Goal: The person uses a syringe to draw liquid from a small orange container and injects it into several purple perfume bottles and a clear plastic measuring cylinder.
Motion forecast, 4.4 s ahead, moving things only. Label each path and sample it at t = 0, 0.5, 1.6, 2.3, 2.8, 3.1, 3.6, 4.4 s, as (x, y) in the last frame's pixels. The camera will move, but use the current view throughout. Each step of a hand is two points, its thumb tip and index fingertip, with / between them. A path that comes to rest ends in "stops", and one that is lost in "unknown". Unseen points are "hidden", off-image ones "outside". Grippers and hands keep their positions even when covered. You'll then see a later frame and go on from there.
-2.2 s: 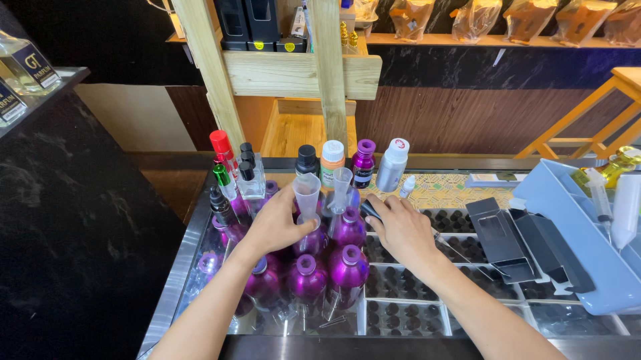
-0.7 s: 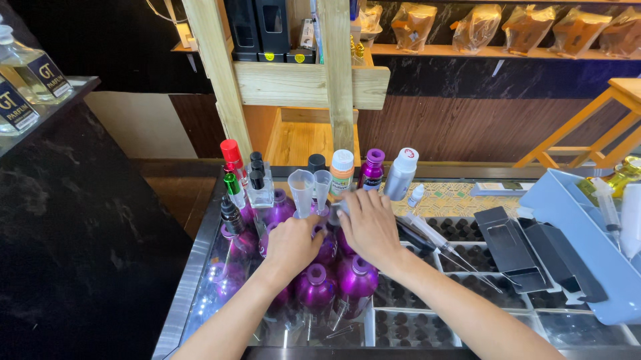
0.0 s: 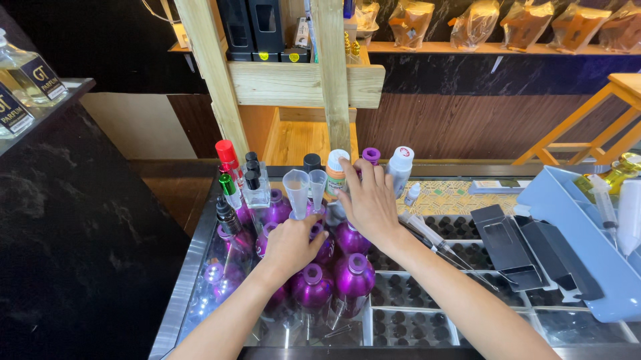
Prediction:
small orange bottle with green label: (335, 177) (345, 184) (350, 225) stops
white screw cap: (339, 159) (355, 188) (355, 205) (355, 208) stops
left hand: (323, 234)/(321, 219) (327, 237)/(322, 220) (355, 245)/(345, 216) (362, 247)/(348, 224) (361, 244)/(347, 217) (363, 245)/(347, 219) (362, 242)/(348, 219) (359, 247)/(345, 220)
right hand: (337, 191)/(342, 160) (341, 203)/(354, 172) (345, 221)/(358, 196) (344, 221)/(358, 201) (347, 221)/(352, 201) (348, 223)/(350, 201) (343, 221)/(355, 195) (360, 220)/(364, 186)

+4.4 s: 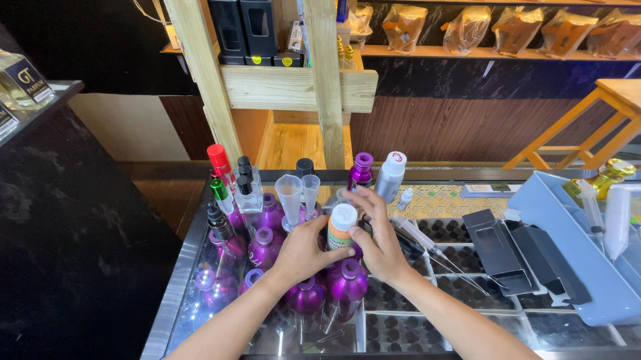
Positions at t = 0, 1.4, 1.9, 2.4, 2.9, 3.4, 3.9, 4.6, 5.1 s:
small orange bottle with green label: (340, 231) (341, 230) (340, 229) (340, 231) (338, 231) (340, 232) (344, 241) (341, 248) (340, 249)
white screw cap: (344, 215) (343, 214) (343, 212) (356, 209) hidden hidden hidden hidden hidden
translucent inner bottle plug: hidden hidden hidden (342, 214) (343, 214) (344, 213) (354, 227) hidden hidden
left hand: (351, 252)/(338, 224) (353, 250)/(336, 226) (352, 251)/(337, 224) (353, 252)/(339, 220) (352, 246)/(341, 215) (353, 251)/(348, 214) (355, 262)/(358, 222) (355, 268)/(362, 229) (355, 271)/(361, 239)
right hand: (352, 226)/(356, 191) (334, 232)/(350, 192) (344, 227)/(347, 190) (361, 227)/(355, 217) (349, 223)/(338, 207) (346, 222)/(342, 220) (338, 229)/(349, 218) (342, 234)/(355, 228) (342, 233)/(358, 237)

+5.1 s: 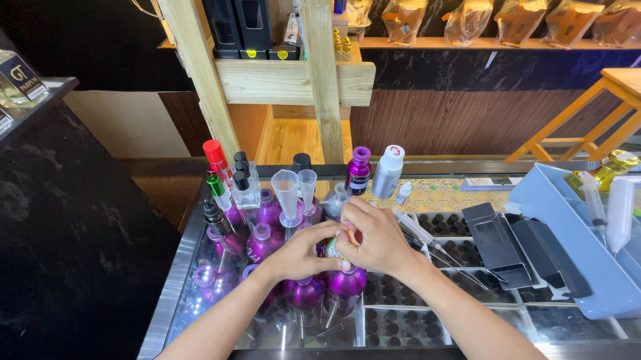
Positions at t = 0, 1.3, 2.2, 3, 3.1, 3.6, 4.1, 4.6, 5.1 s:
clear syringe with long needle: (413, 226) (413, 226) (413, 226) (413, 226) (413, 226) (404, 221) (399, 217) (395, 214) (391, 214)
translucent inner bottle plug: hidden (352, 226) (336, 215) hidden hidden hidden hidden hidden hidden
left hand: (352, 267)/(359, 235) (356, 264)/(358, 220) (350, 256)/(345, 215) (345, 246)/(346, 211) stops
right hand: (339, 229)/(356, 233) (337, 226)/(346, 223) (342, 218)/(336, 219) (359, 227)/(359, 225) (359, 226)/(357, 225) (387, 210)/(388, 207) (393, 211)/(391, 209) (406, 221)/(410, 217) (399, 216)/(399, 212)

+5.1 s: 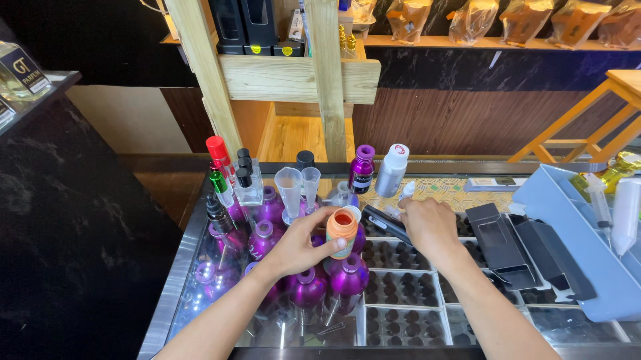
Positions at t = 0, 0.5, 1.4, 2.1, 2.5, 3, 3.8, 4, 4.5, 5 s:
small orange bottle with green label: (340, 234) (341, 234) (324, 247) (331, 256) (332, 256) (330, 258) (332, 260) (330, 257) (330, 255) (340, 245)
clear syringe with long needle: (398, 213) (377, 205) (403, 192) (379, 206) (366, 201) (368, 199) (380, 206) (383, 196) (393, 191) (400, 190)
left hand: (347, 241)/(349, 210) (346, 239)/(351, 210) (329, 236)/(349, 230) (340, 232)/(358, 239) (339, 233)/(355, 240) (341, 233)/(355, 243) (344, 238)/(358, 246) (340, 235)/(355, 243) (342, 243)/(355, 243) (349, 256)/(353, 223)
right hand: (403, 216)/(402, 212) (376, 205)/(366, 213) (412, 189)/(411, 176) (406, 182)/(393, 177) (394, 171)/(378, 169) (394, 170)/(383, 170) (417, 172)/(395, 168) (399, 179)/(398, 172) (414, 174)/(406, 170) (424, 176)/(415, 173)

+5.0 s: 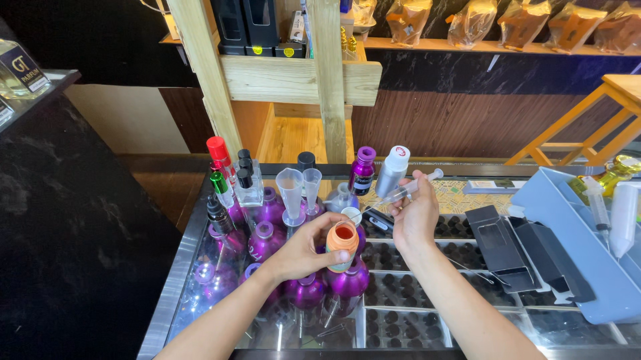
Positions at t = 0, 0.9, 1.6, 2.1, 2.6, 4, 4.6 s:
small clear measuring cylinder: (311, 189) (311, 189) (311, 189) (311, 189) (319, 202) (309, 227) (310, 229)
left hand: (350, 257)/(353, 224) (320, 217)/(345, 220) (296, 225)/(294, 224) (314, 227)/(317, 215) (326, 223)/(307, 226) (308, 202)/(328, 215) (310, 202)/(326, 225)
right hand: (424, 178)/(415, 175) (426, 187)/(417, 184) (420, 189)/(419, 188) (422, 186)/(419, 191) (424, 186)/(423, 188) (421, 186)/(434, 177) (420, 186)/(431, 178)

